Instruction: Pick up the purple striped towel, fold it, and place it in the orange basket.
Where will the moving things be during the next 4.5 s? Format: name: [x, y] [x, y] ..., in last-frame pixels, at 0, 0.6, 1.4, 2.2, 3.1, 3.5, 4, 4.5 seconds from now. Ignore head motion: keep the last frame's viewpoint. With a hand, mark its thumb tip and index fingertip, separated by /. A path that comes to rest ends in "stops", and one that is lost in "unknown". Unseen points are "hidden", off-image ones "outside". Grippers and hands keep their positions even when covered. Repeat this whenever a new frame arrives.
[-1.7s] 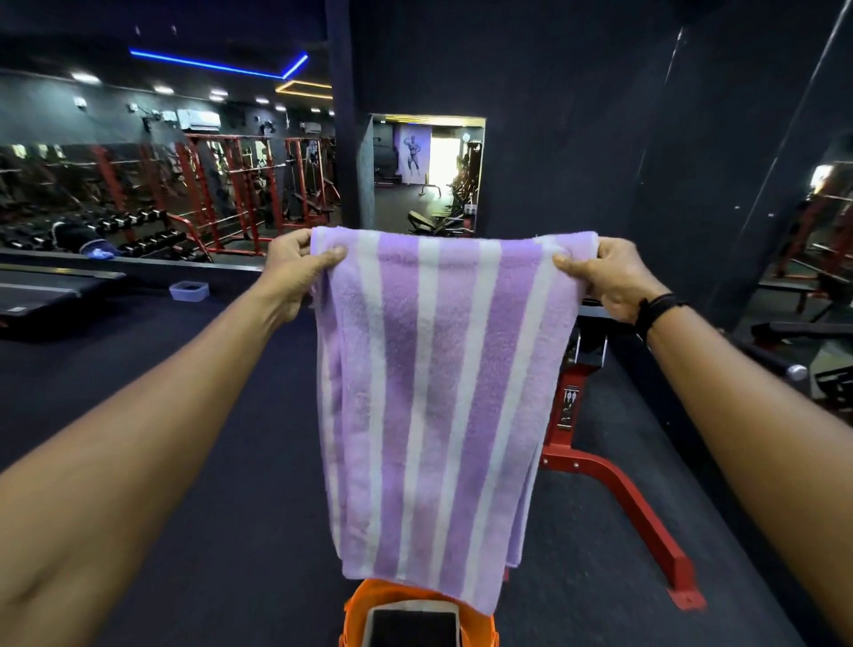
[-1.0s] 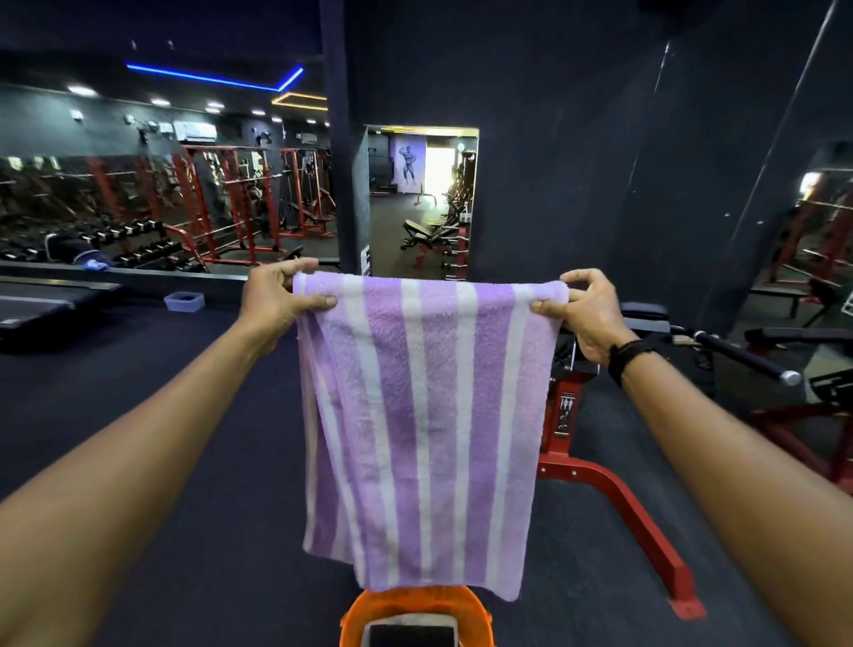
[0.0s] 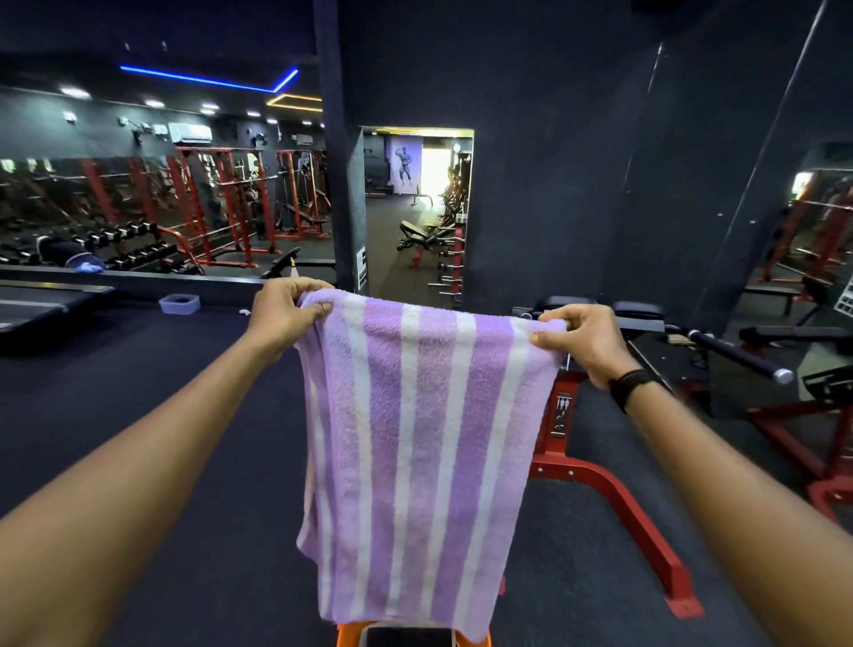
lilac and white striped towel: [420, 456] [441, 356] [448, 449] [452, 412] [429, 398] [440, 451] [449, 406] [439, 348]
left hand: [328, 307]/[329, 288] [335, 203]/[334, 192] [340, 332]/[362, 363] [369, 359]/[341, 285] [338, 329]/[326, 329] [362, 319]/[338, 324] [443, 284]/[442, 312] [405, 250]/[420, 241]
right hand: [531, 339]/[540, 326] [565, 229]/[564, 224] [528, 335]/[520, 329] [529, 318]/[553, 274] [541, 326]/[548, 316] [517, 310]/[543, 311] [408, 317]/[416, 317] [468, 398]/[469, 333]

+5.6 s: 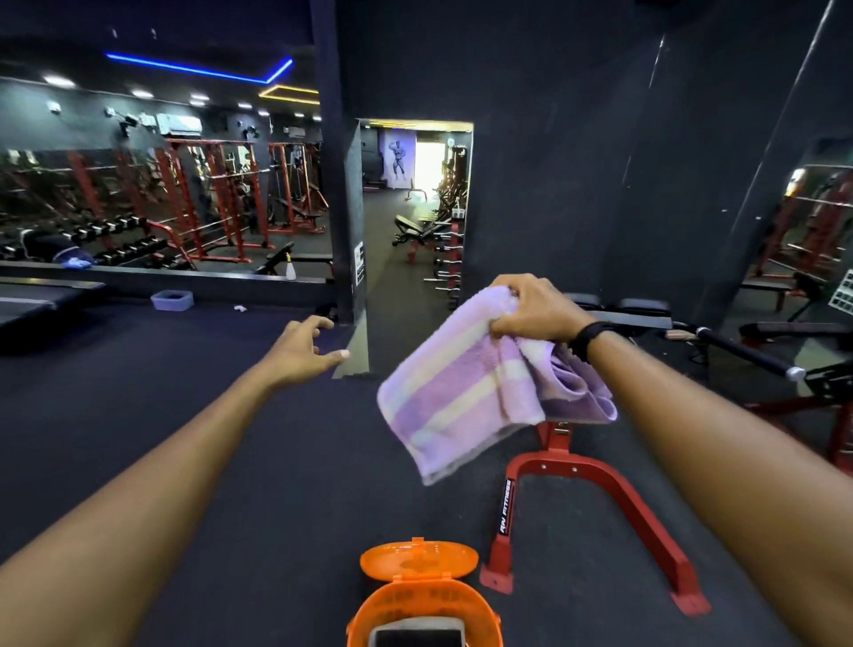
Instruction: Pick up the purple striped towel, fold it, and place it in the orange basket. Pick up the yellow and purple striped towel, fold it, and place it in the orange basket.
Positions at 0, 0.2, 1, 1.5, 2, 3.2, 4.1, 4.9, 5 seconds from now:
lilac and white striped towel: [482, 384] [491, 409] [530, 503] [448, 605] [422, 590] hidden hidden hidden hidden
left hand: [347, 354]/[332, 328] [355, 391]/[342, 363] [399, 455]/[391, 445] [392, 538]/[389, 532] [395, 553]/[391, 541] [600, 304]/[604, 280] unknown
right hand: [493, 329]/[490, 309] [493, 363]/[495, 347] [514, 479]/[521, 458] [477, 578]/[472, 553] [468, 574]/[470, 545] [752, 353]/[821, 326] unknown

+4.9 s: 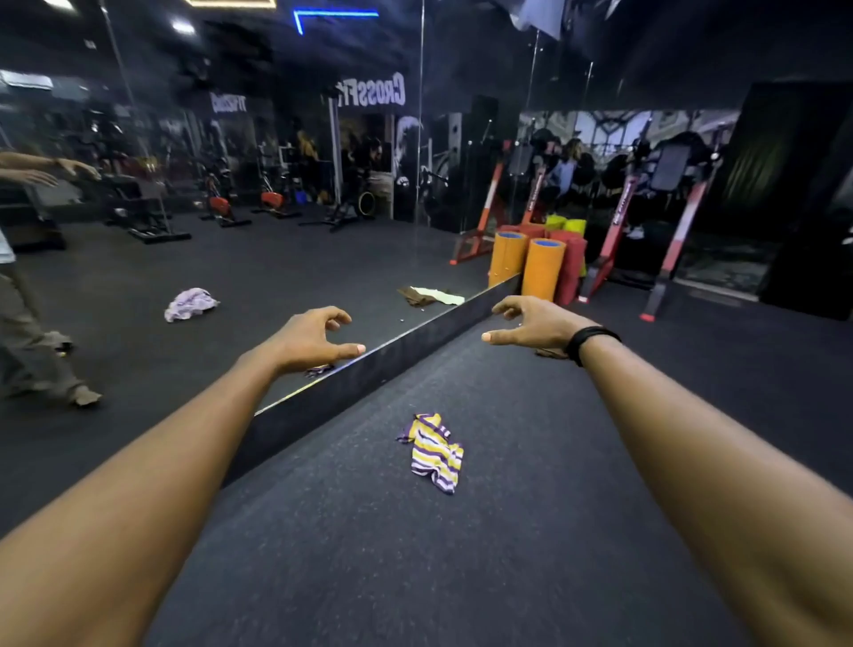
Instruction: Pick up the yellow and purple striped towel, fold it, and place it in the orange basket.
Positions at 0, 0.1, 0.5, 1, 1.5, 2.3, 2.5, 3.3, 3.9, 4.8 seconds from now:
yellow, purple and white striped towel: [435, 451] [435, 451] [435, 451] [435, 451] [435, 451] [435, 451] [431, 451] [439, 388] [433, 264] [327, 246]
left hand: [365, 349]/[352, 323] [374, 337]/[362, 314] [384, 268]/[375, 255] [414, 266]/[408, 257] [439, 292]/[432, 288] [428, 419]/[426, 416] [427, 434]/[425, 431] [429, 357]/[426, 355] [401, 225]/[394, 220] [286, 205]/[258, 195]
right hand: [482, 335]/[493, 311] [477, 325]/[488, 303] [455, 268]/[466, 257] [466, 266]/[475, 260] [470, 294]/[477, 293] [453, 446]/[457, 448] [448, 469]/[457, 469] [454, 368]/[457, 368] [427, 206]/[430, 211] [308, 156]/[301, 160]

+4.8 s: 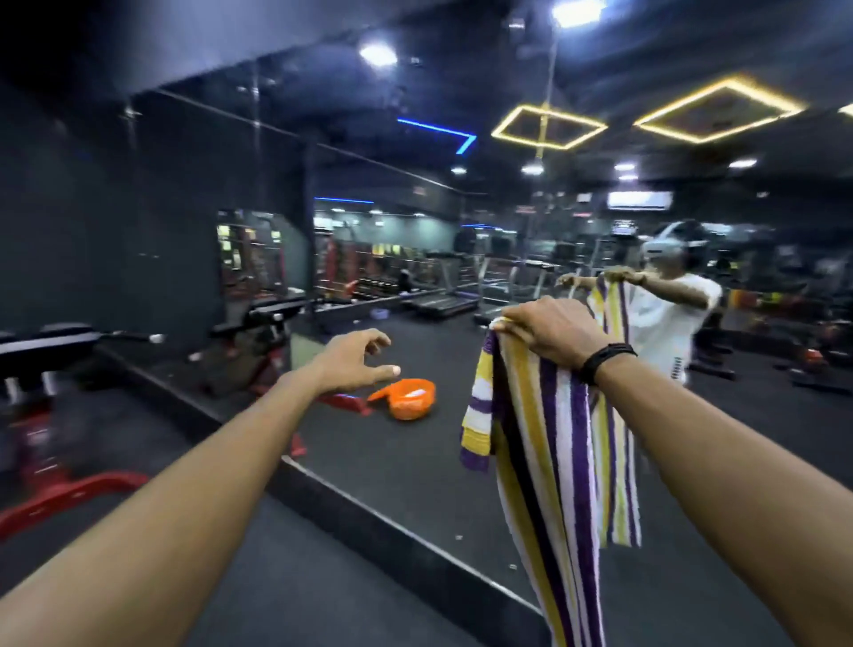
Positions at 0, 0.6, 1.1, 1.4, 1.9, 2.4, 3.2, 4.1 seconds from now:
yellow, purple and white striped towel: [544, 474] [179, 448] outside outside outside outside outside outside
left hand: [384, 374]/[375, 349] outside outside outside outside outside outside outside
right hand: [483, 319]/[493, 323] [58, 288]/[95, 292] outside outside outside outside outside outside

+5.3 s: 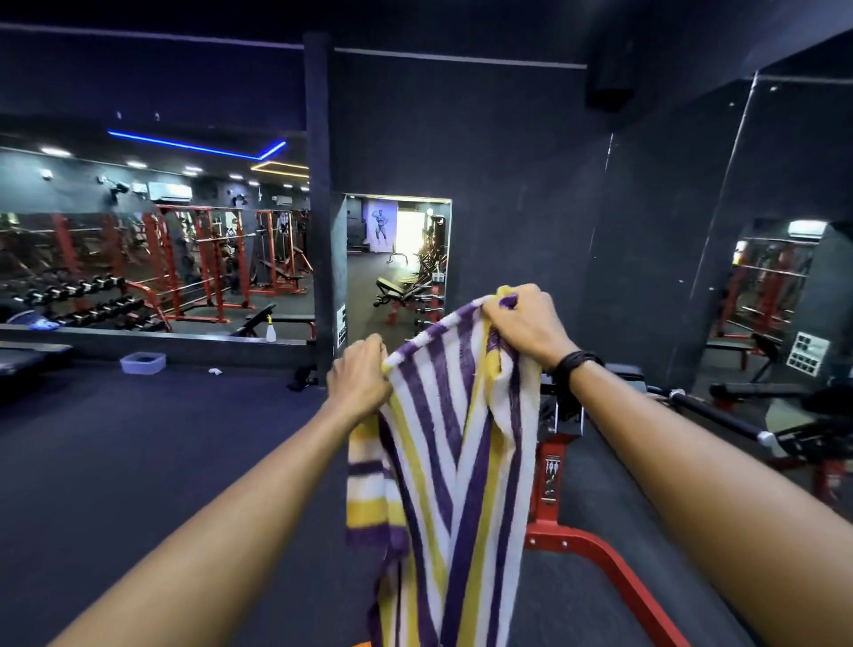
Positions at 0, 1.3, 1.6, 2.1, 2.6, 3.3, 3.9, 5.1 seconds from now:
yellow, purple and white striped towel: [446, 474] [445, 501] [431, 494] [431, 500] [446, 507] [431, 500] [396, 486] [417, 483]
left hand: [378, 371]/[383, 362] [375, 341]/[375, 349] [412, 342]/[409, 360] [440, 351]/[439, 379] [458, 375]/[456, 380] [434, 346]/[445, 356] [336, 297]/[349, 299] [304, 297]/[317, 300]
right hand: [491, 304]/[507, 325] [518, 323]/[520, 326] [457, 338]/[465, 343] [442, 352]/[453, 355] [456, 366]/[443, 364] [442, 410]/[448, 402] [486, 444]/[477, 427] [527, 327]/[548, 334]

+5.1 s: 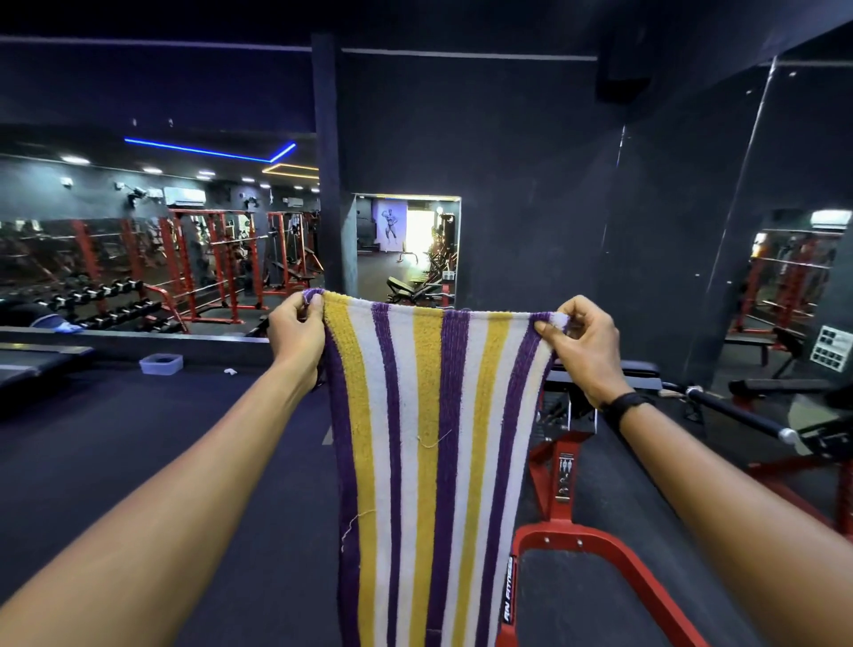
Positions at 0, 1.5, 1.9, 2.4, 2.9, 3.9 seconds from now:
yellow, purple and white striped towel: [429, 480] [443, 470] [447, 488] [431, 511] [425, 510] [421, 438]
left hand: [315, 297]/[327, 300] [406, 393]/[404, 399] [388, 379]/[397, 372] [392, 411]/[395, 406] [380, 379]/[378, 366] [352, 312]/[352, 293]
right hand: [537, 324]/[559, 330] [516, 377]/[498, 378] [531, 362]/[513, 362] [516, 389]/[504, 392] [490, 401]/[479, 385] [528, 290]/[534, 309]

